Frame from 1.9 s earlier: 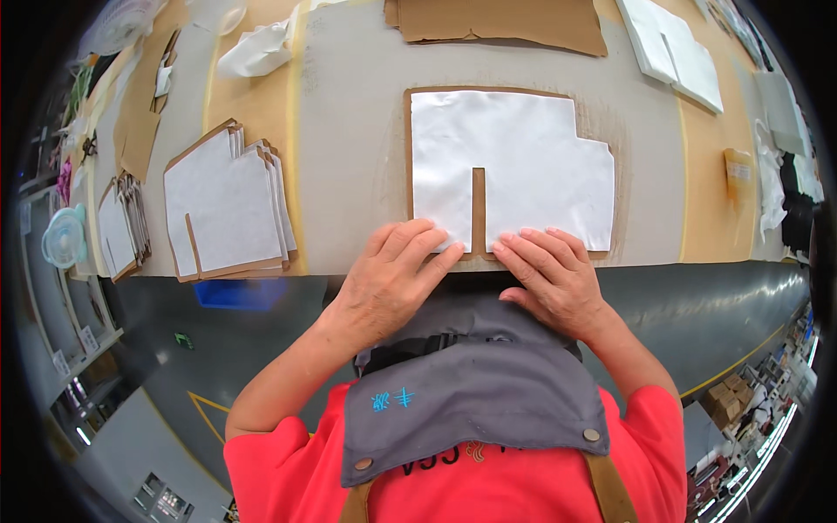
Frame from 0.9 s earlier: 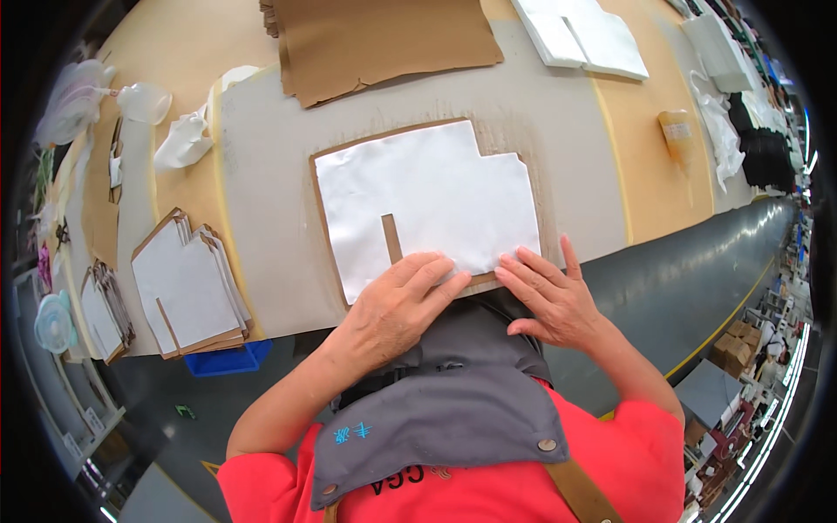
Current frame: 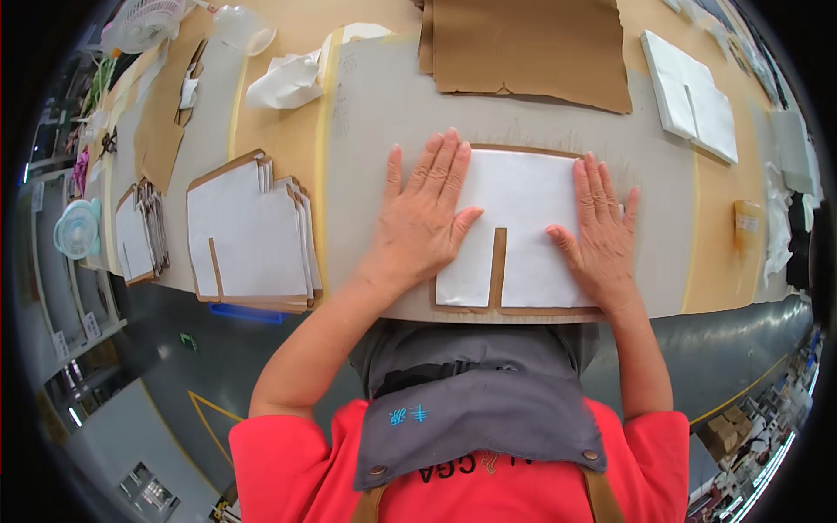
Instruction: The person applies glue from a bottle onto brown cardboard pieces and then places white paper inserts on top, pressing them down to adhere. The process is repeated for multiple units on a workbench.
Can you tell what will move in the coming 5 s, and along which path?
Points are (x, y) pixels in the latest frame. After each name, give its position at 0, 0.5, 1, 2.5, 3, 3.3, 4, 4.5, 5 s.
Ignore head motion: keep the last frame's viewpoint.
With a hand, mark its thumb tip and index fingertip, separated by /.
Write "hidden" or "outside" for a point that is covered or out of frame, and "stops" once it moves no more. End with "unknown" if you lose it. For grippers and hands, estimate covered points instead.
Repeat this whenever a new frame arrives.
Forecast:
white slotted paper insert: (526, 229) (526, 229) (526, 229) (521, 228) (511, 227) (512, 226) (517, 252) (558, 357) (694, 303)
left hand: (471, 209)/(459, 144) (475, 272)/(467, 209) (465, 341)/(477, 286) (413, 187)/(383, 138) (414, 189)/(406, 144) (432, 186)/(454, 155) (419, 184)/(458, 178) (409, 175)/(454, 168) (451, 231)/(495, 230)
right hand: (545, 229)/(582, 164) (523, 289)/(554, 216) (547, 332)/(575, 264) (483, 161)/(487, 158) (497, 164)/(490, 163) (500, 171)/(493, 169) (535, 207)/(530, 202) (589, 406)/(591, 403) (743, 232)/(739, 210)

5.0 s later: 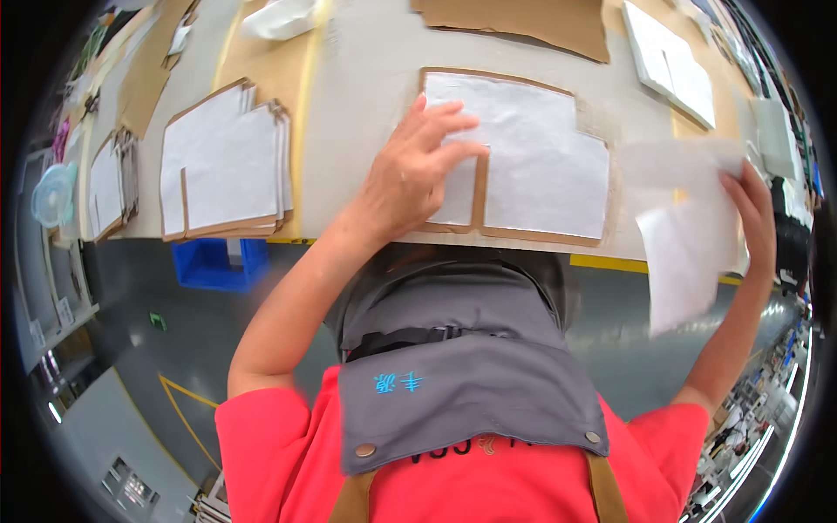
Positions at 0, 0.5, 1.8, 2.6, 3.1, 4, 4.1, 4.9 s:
brown cardboard piece with white lining: (511, 157) (511, 157) (509, 155) (509, 160) (283, 165) (214, 164) stops
white slotted paper insert: (683, 229) (661, 168) stops
plain brown cardboard piece: (515, 20) (515, 20) (515, 20) (515, 20) (515, 20) outside outside outside
left hand: (428, 153)/(475, 151) (538, 218)/(580, 207) (457, 288)/(485, 238) (422, 258)/(430, 212) (210, 199)/(207, 167) (241, 132)/(235, 104) (247, 127)/(242, 99) outside
right hand: (722, 176)/(716, 158) (686, 130)/(691, 113) (553, 114)/(563, 113) (578, 163)/(592, 145) (371, 104)/(390, 103) (450, 33)/(451, 31) (449, 33)/(449, 31) (502, 13)/(509, 7)

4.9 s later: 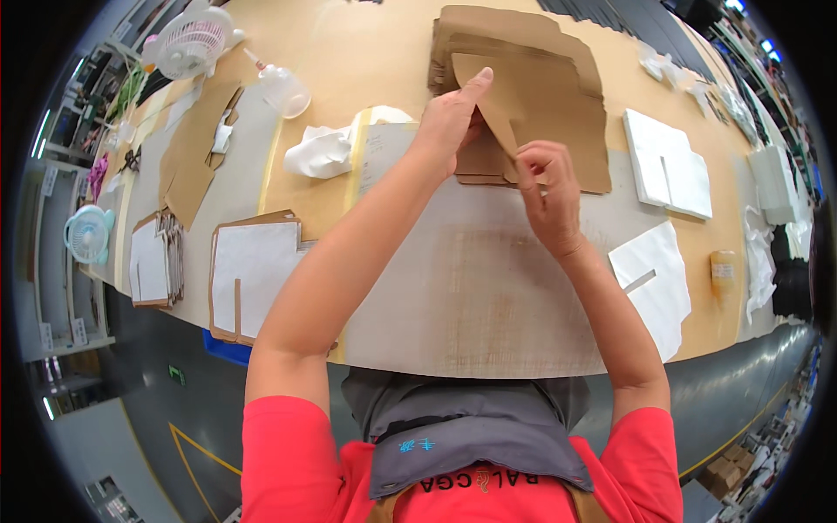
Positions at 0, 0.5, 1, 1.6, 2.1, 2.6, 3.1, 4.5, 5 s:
plain brown cardboard piece: (536, 120) (560, 182) (518, 300) stops
glue bottle with nozzle: (722, 269) (722, 269) (722, 269) (731, 260) (737, 254) (715, 293) (577, 279) (591, 303) (636, 296)
left hand: (485, 88)/(484, 97) (526, 181)/(548, 142) (445, 278)/(423, 212) (575, 443)/(609, 412) outside (456, 365)/(462, 326) (461, 333)/(459, 300) (455, 335)/(458, 301) (444, 332)/(450, 299)
right hand: (518, 165)/(523, 158) (626, 173)/(628, 136) (585, 282)/(594, 264) (681, 260)/(711, 237) (723, 254)/(729, 252) (730, 328)/(719, 273) (572, 316)/(614, 231) (558, 350)/(627, 279) (612, 323)/(666, 279)

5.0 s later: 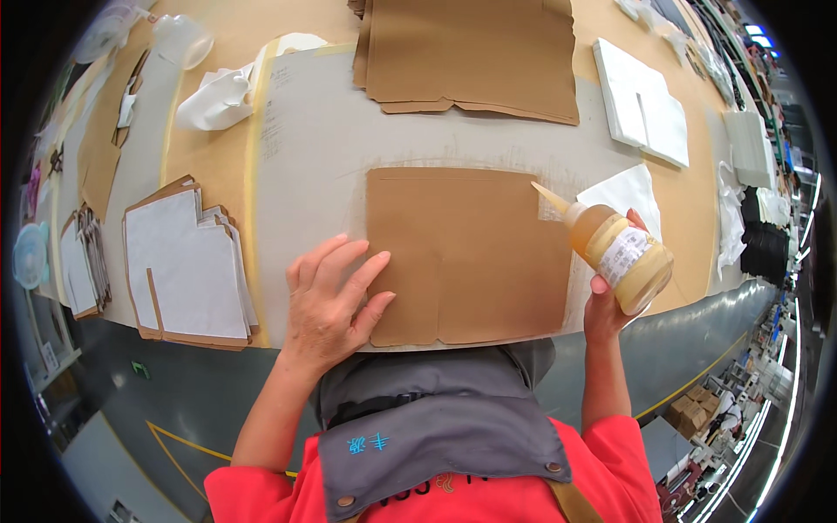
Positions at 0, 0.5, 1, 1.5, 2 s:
glue bottle with nozzle: (619, 254) (630, 266) (632, 294) (650, 293) (645, 328)
left hand: (382, 296)/(383, 257) (380, 292)/(380, 255) (374, 287)/(379, 253) stops
right hand: (587, 284)/(647, 231) (615, 292)/(656, 240) (606, 323)/(663, 270) (640, 316)/(673, 273) (636, 346)/(667, 299)

